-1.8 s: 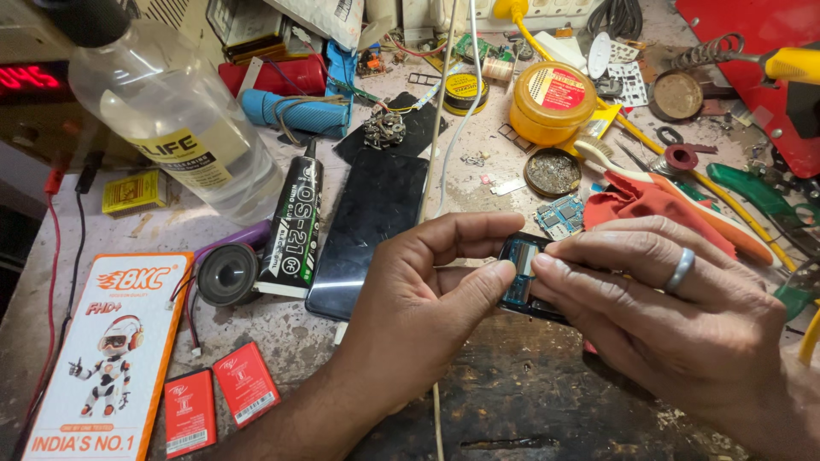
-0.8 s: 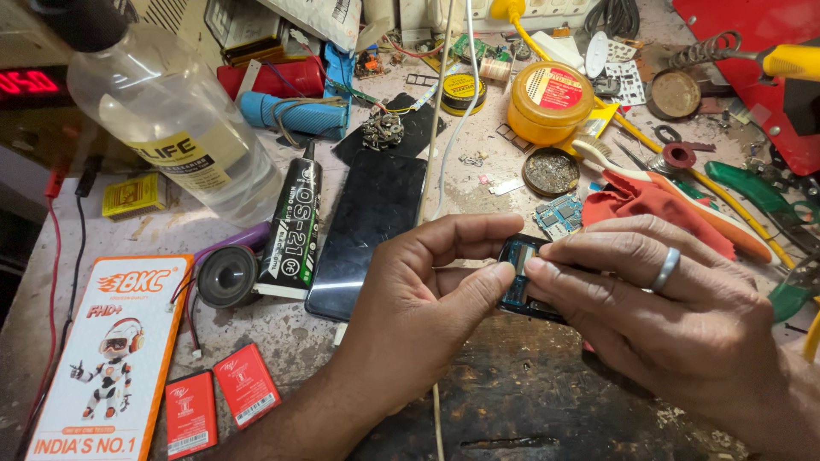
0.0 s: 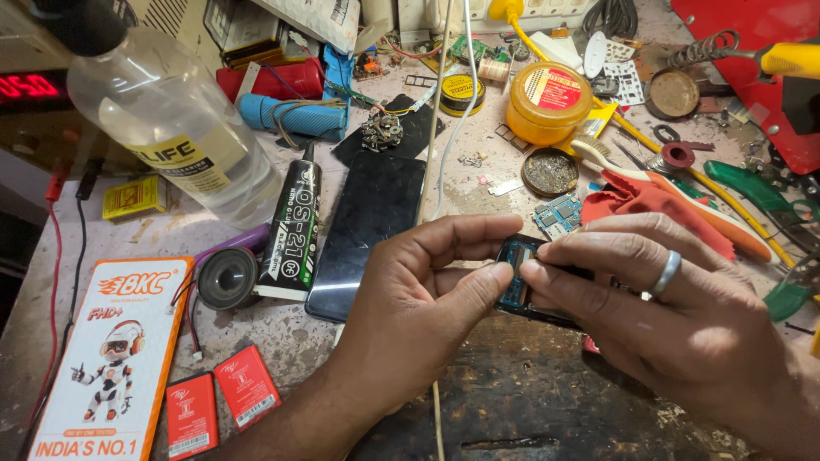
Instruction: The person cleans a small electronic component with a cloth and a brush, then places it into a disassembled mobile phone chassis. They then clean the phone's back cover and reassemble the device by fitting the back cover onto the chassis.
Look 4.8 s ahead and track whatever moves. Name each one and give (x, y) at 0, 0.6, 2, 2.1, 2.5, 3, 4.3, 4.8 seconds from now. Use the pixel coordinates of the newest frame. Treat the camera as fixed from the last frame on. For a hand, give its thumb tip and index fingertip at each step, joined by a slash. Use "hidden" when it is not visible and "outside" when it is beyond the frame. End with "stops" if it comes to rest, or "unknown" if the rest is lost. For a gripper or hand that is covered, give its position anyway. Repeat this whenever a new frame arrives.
black phone chassis with blue circuit board: (538, 287) (539, 289) (534, 308) (534, 312) (534, 317) (516, 303) stops
left hand: (506, 273)/(516, 231) (509, 282)/(518, 236) (508, 276)/(515, 222) (501, 284)/(471, 195) (511, 277)/(447, 163) (521, 276)/(519, 237) stops
right hand: (568, 322)/(532, 273) (558, 305)/(538, 260) (570, 277)/(541, 235) (570, 270)/(546, 218) (541, 271)/(527, 255) (540, 263)/(527, 245) (550, 259)/(532, 248) (547, 259)/(522, 251)

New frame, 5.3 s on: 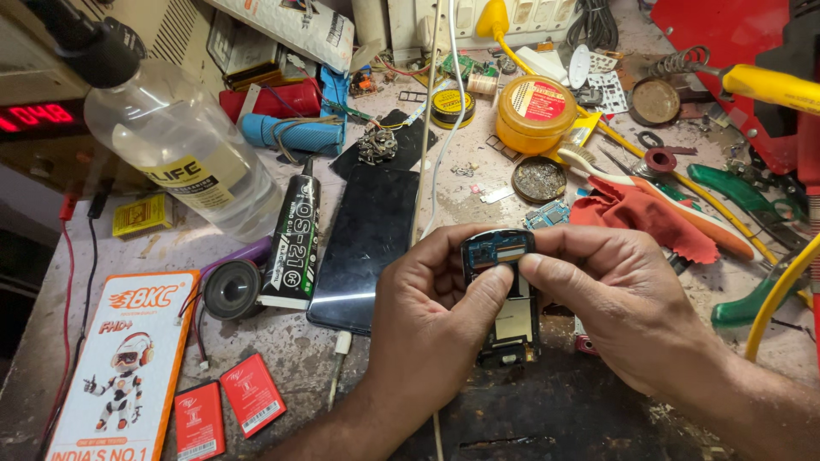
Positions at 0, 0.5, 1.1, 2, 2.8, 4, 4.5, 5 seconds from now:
black phone chassis with blue circuit board: (507, 302) (509, 305) (516, 305) (514, 310) (524, 310) (517, 314) (501, 318) (501, 321)
left hand: (506, 276)/(506, 242) (506, 276)/(505, 247) (502, 283)/(506, 235) (498, 285)/(510, 237) (526, 309)/(522, 237) (528, 300)/(513, 242) (509, 291)/(519, 264) (513, 294)/(525, 264)
right hand: (535, 266)/(514, 258) (530, 270)/(511, 275) (533, 265)/(514, 267) (537, 278)/(518, 279) (536, 277)/(527, 274) (540, 278)/(543, 244) (536, 280)/(540, 246) (536, 288)/(543, 263)

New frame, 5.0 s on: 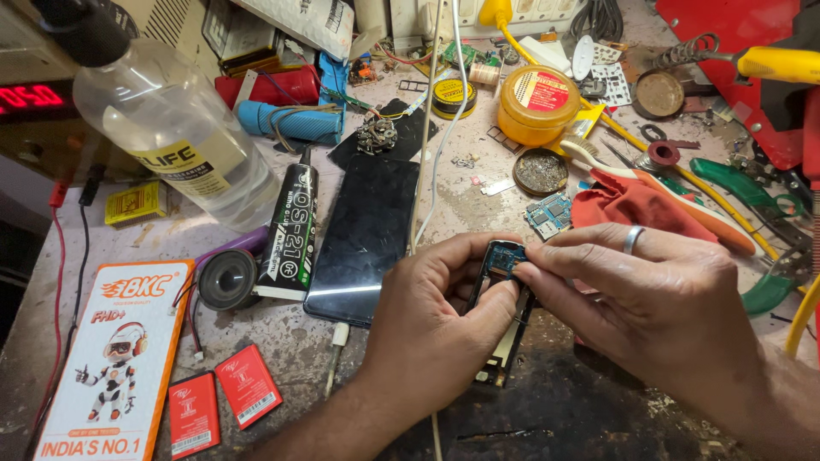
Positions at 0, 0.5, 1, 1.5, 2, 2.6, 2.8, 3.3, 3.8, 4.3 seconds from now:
black phone chassis with blue circuit board: (501, 314) (500, 315) (500, 314) (491, 311) (491, 310) (506, 295) (508, 303) (511, 317) (520, 321) (518, 313)
left hand: (513, 287)/(526, 257) (517, 285)/(524, 258) (509, 280)/(516, 257) (497, 276)/(510, 250) (500, 275)/(513, 246) (510, 265)/(516, 238) (512, 268)/(515, 247) (511, 271)/(515, 263) (509, 278)/(521, 270) (507, 275)/(516, 261)
right hand: (537, 281)/(544, 255) (541, 279)/(546, 258) (538, 277)/(543, 256) (534, 297)/(526, 252) (541, 298)/(516, 263) (556, 233)/(538, 200) (546, 261)/(542, 211) (540, 272)/(531, 204) (537, 273)/(536, 201) (535, 265)/(529, 195)

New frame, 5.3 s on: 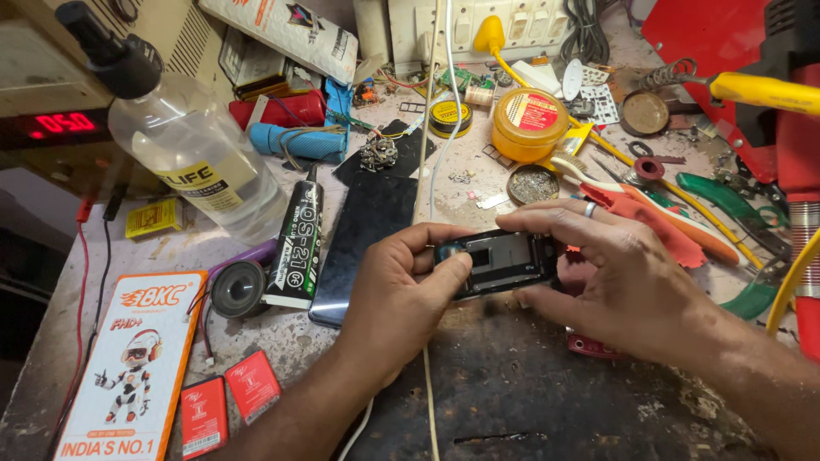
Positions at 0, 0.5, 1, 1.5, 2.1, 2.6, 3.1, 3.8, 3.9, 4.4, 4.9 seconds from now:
black phone chassis with blue circuit board: (497, 262) (501, 259) (435, 235) (455, 257) (454, 274) (470, 311) (473, 314) (479, 319) stops
maroon and silver phone cover frame: (594, 320) (594, 320) (594, 320) (594, 320) (594, 320) (594, 320) (618, 293) (640, 272) (632, 266) (660, 194) (532, 199)
red cloth: (643, 215) (643, 215) (643, 215) (643, 215) (643, 215) (596, 210) (584, 204) (599, 215) stops
left hand: (470, 256)/(479, 234) (490, 285)/(494, 239) (442, 251)/(438, 215) (462, 277)/(445, 219) (471, 295)/(452, 204) (473, 331)/(454, 246) (482, 339)/(462, 242) (484, 293)/(453, 226) (486, 291)/(462, 230) (495, 297)/(477, 251) (433, 219)/(463, 216)
right hand: (520, 293)/(497, 215) (539, 231)/(520, 199) (611, 207)/(604, 197) (626, 380)/(596, 259) (625, 337)/(621, 282) (622, 243)/(599, 221) (599, 262)/(555, 211) (642, 239)/(601, 214) (637, 235)/(608, 217) (696, 171)/(682, 147) (588, 217)/(599, 202)

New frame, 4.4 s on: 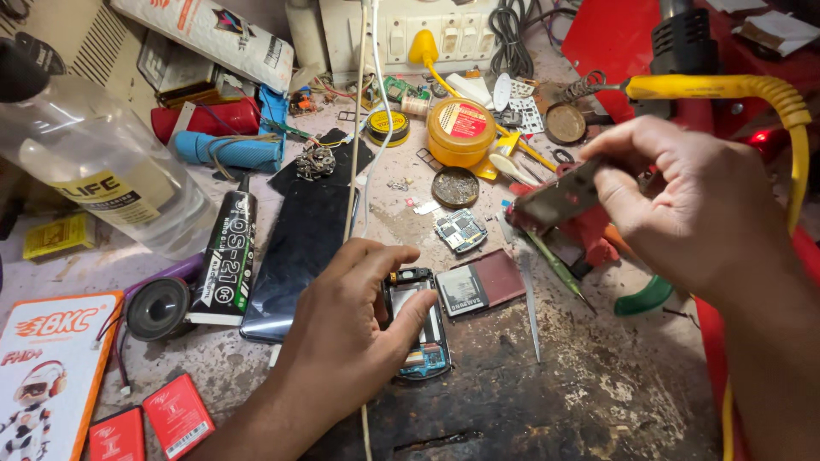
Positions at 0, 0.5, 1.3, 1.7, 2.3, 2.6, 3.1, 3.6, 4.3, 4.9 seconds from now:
maroon and silver phone cover frame: (564, 196) (416, 204) (415, 241) (408, 234) (294, 226) (275, 221) (307, 243) (296, 265) (279, 245) (259, 248)
red cloth: (589, 233) (589, 233) (589, 233) (589, 233) (589, 233) (568, 205) (571, 178) (565, 156) (566, 192) (566, 192)
orange and white toothbrush: (521, 175) (521, 175) (521, 175) (521, 175) (521, 175) (521, 175) (521, 175) (544, 168) (547, 124) (383, 171)
left hand: (431, 301)/(413, 257) (368, 226)/(402, 223) (397, 252)/(408, 218) (417, 274)/(394, 188) (230, 181)/(297, 149) (220, 170)/(276, 136) (273, 189)/(329, 164) (282, 182)/(346, 151) (322, 204)/(333, 173) (315, 199)/(330, 165)
right hand: (603, 175)/(592, 154) (510, 219)/(518, 205) (496, 245)/(481, 204) (485, 241)/(474, 205) (575, 166)/(572, 152) (581, 172)/(581, 140) (538, 199)/(566, 182) (554, 193)/(580, 176) (538, 147)/(549, 126) (370, 179)/(366, 163)

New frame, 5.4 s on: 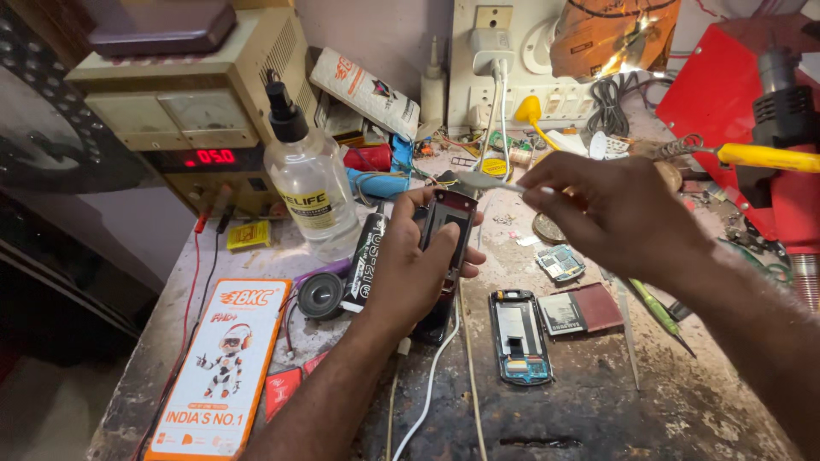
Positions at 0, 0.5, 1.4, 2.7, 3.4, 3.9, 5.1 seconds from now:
maroon and silver phone cover frame: (446, 243) (440, 234) (437, 228) (444, 237) (428, 233) (421, 244) (461, 266)
red cloth: (682, 226) (682, 226) (682, 226) (682, 226) (682, 226) hidden (612, 196)
orange and white toothbrush: (532, 192) (533, 195) (551, 202) (540, 199) (509, 227) (580, 151) hidden
left hand: (454, 225)/(445, 197) (445, 212)/(431, 202) (445, 213)/(430, 202) (457, 217)/(442, 207) (424, 205)/(416, 198) (401, 200)/(426, 207) (461, 235)/(478, 208)
right hand: (524, 195)/(522, 181) (526, 205)/(531, 190) (540, 214)/(533, 203) (514, 206)/(518, 195) (497, 234)/(498, 226) (584, 162)/(579, 147) (645, 131)/(642, 132)

